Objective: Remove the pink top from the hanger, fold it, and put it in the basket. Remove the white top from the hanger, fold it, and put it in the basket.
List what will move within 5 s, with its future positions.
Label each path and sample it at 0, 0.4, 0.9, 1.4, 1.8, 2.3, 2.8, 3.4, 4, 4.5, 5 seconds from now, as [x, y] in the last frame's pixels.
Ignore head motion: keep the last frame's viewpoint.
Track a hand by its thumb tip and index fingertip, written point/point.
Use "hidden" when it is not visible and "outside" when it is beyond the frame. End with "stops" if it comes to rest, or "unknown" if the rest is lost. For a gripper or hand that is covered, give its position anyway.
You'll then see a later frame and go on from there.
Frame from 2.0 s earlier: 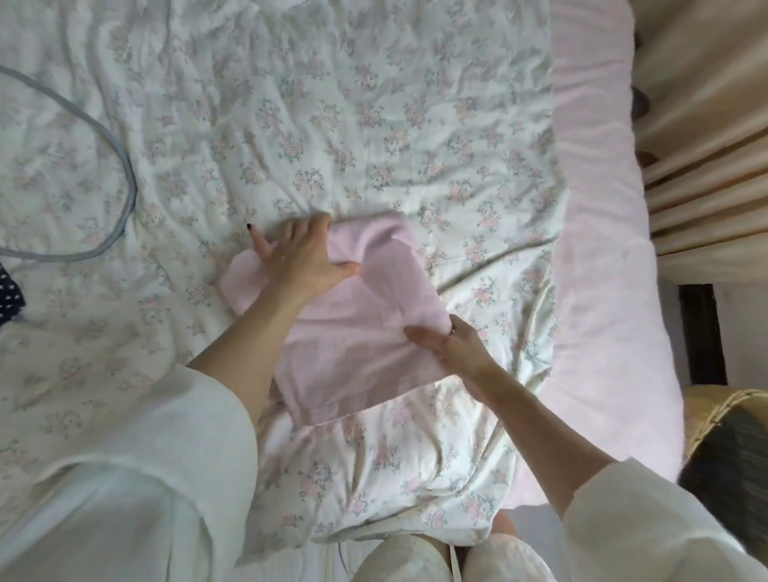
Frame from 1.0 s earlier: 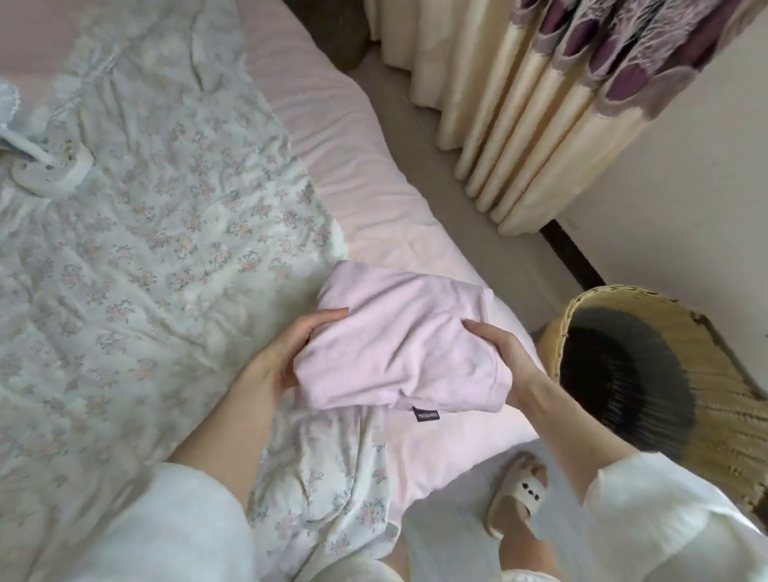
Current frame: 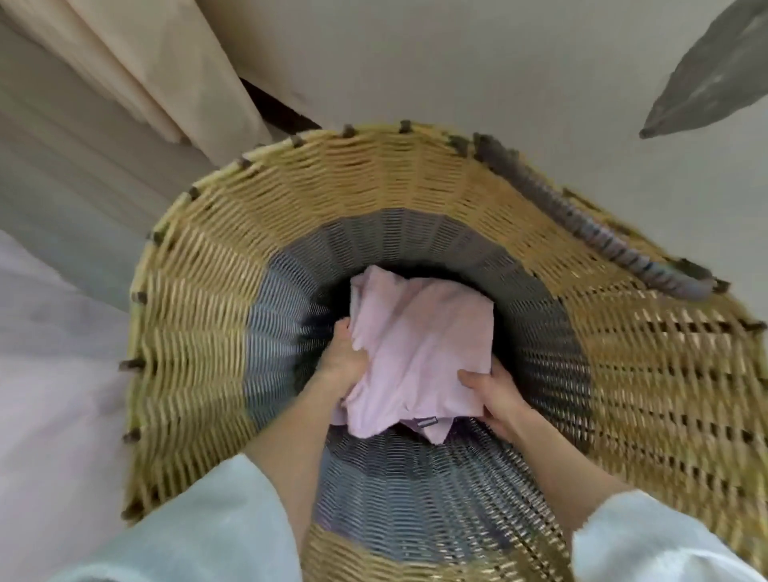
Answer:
pink top: [418, 350] [405, 356] [419, 359] [400, 444] stops
left hand: [363, 348]/[351, 318] [374, 374]/[385, 320] [393, 401]/[403, 327] unknown
right hand: [459, 379]/[462, 356] [426, 381]/[424, 324] [452, 406]/[450, 360] unknown

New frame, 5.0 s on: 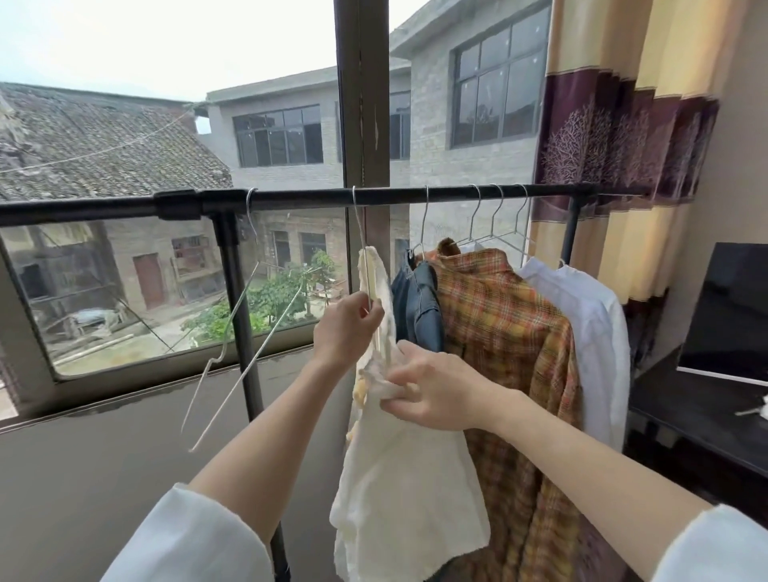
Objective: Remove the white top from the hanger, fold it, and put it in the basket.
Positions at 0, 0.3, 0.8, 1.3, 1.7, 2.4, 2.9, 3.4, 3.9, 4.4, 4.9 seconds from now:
white top with bear decorations: [402, 462] [415, 458] [439, 441] [435, 490] outside hidden hidden hidden hidden hidden hidden
white wire hanger: [365, 252] [368, 307] [405, 258] [391, 285] [391, 285] hidden hidden hidden hidden hidden hidden
left hand: [374, 298]/[364, 322] [373, 268]/[375, 315] [367, 325]/[353, 310] [355, 383]/[368, 385] [215, 522]/[208, 560] unknown
right hand: [376, 397]/[400, 397] [411, 390]/[430, 406] [467, 317]/[464, 331] [446, 384]/[468, 394] [324, 561]/[362, 564] unknown

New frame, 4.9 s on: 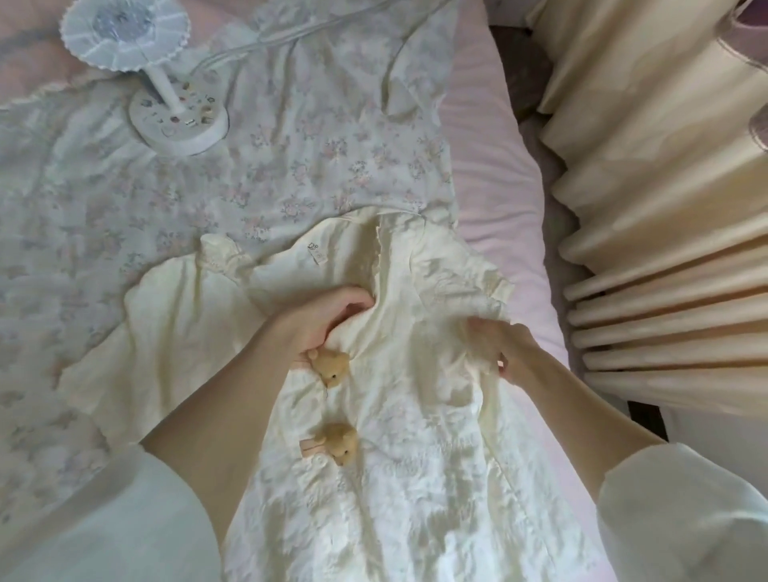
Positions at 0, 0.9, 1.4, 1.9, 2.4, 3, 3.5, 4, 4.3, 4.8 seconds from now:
white top with bear decorations: [378, 420] [391, 404] [373, 419] [375, 444] [357, 456] [386, 471] [379, 441] [361, 441] [359, 477] [337, 450]
left hand: [375, 304]/[377, 314] [379, 273]/[377, 249] [405, 264]/[361, 269] [357, 301]/[331, 289] [473, 469]/[460, 453] [513, 474]/[506, 467] [533, 434]/[513, 426] [432, 437]/[445, 433] [346, 415]/[359, 409] [109, 408]/[129, 435]
right hand: [470, 328]/[471, 333] [498, 265]/[499, 263] [457, 335]/[443, 302] [498, 428]/[520, 386] [568, 575]/outside outside/[628, 558] outside [548, 578]/[544, 516] [483, 493]/[498, 433] [254, 413]/[240, 361]

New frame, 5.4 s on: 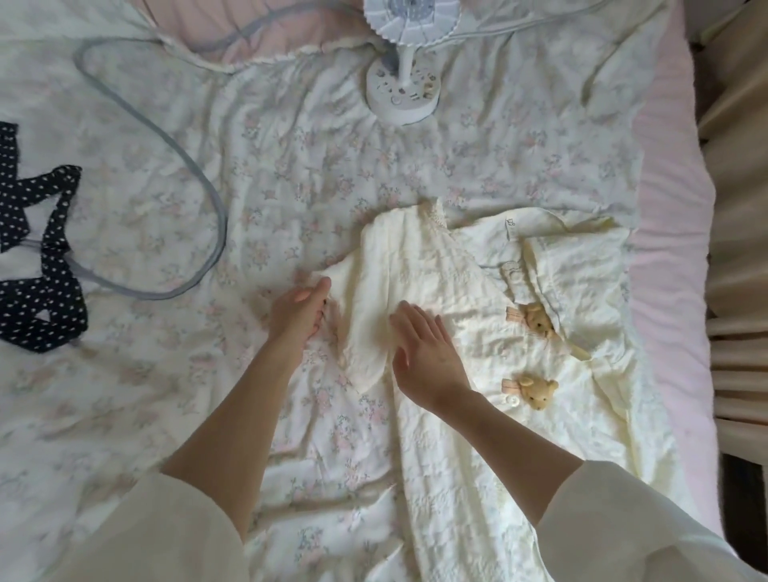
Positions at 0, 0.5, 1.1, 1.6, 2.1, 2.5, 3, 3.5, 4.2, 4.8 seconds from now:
white top with bear decorations: [498, 384] [498, 388] [500, 384] [524, 380] [527, 391] [525, 367] [527, 339] [548, 386] [550, 402] [543, 302]
left hand: [327, 283]/[326, 297] [298, 281]/[299, 291] [295, 242]/[302, 249] [421, 258]/[430, 256] [478, 333]/[475, 278] [463, 248]/[439, 187] [458, 203]/[449, 198] [447, 351]/[487, 326] [503, 300]/[493, 259] [471, 201]/[461, 172]
right hand: [402, 347]/[391, 311] [360, 372]/[357, 328] [378, 307]/[370, 325] [459, 273]/[463, 294] [554, 320]/[547, 276] [558, 254]/[568, 195] [587, 203]/[580, 192] [633, 332]/[618, 317] [631, 332]/[625, 300] [655, 239]/[646, 214]

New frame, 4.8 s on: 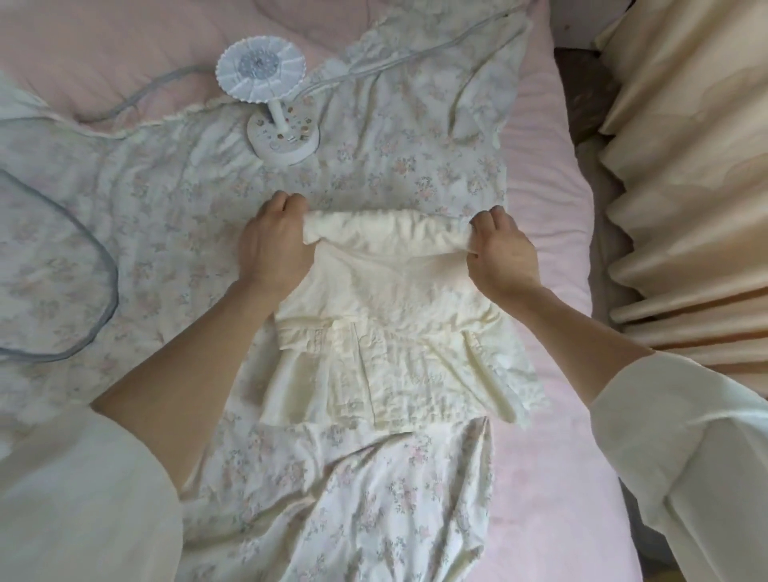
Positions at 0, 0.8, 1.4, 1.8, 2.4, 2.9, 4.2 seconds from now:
white top with bear decorations: [396, 318] [401, 371] [405, 363] [408, 363] [332, 389] [344, 371] [571, 515]
left hand: [313, 235]/[298, 212] [378, 358]/[373, 327] [361, 348]/[343, 313] [417, 386]/[410, 349] [268, 316]/[317, 336] [288, 333]/[280, 337] [578, 480]/[549, 447]
right hand: [487, 248]/[479, 226] [427, 360]/[421, 322] [477, 354]/[509, 326] [504, 346]/[509, 363] [369, 355]/[353, 343] [335, 404]/[342, 353] [697, 567]/[590, 517]

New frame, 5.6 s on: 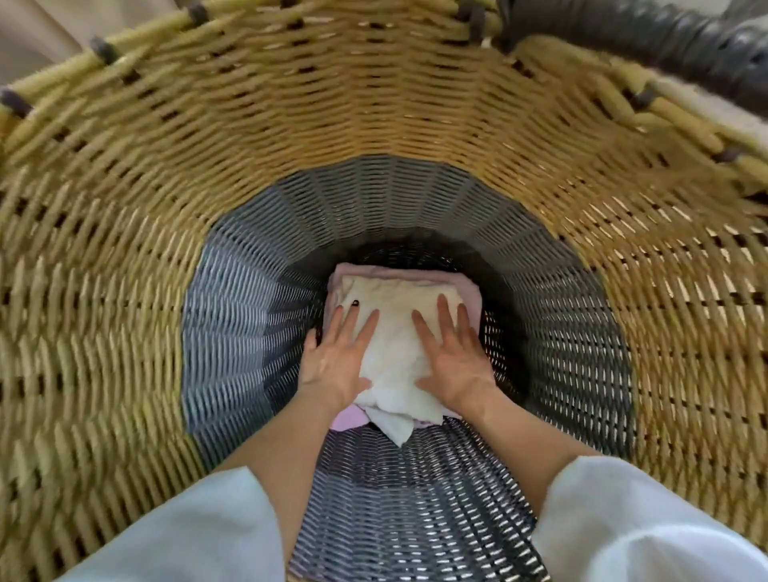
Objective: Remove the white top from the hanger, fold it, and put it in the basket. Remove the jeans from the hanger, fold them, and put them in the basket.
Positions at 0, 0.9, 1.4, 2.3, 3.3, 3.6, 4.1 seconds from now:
white top with bear decorations: [396, 346] [489, 487] [489, 487] hidden hidden hidden hidden

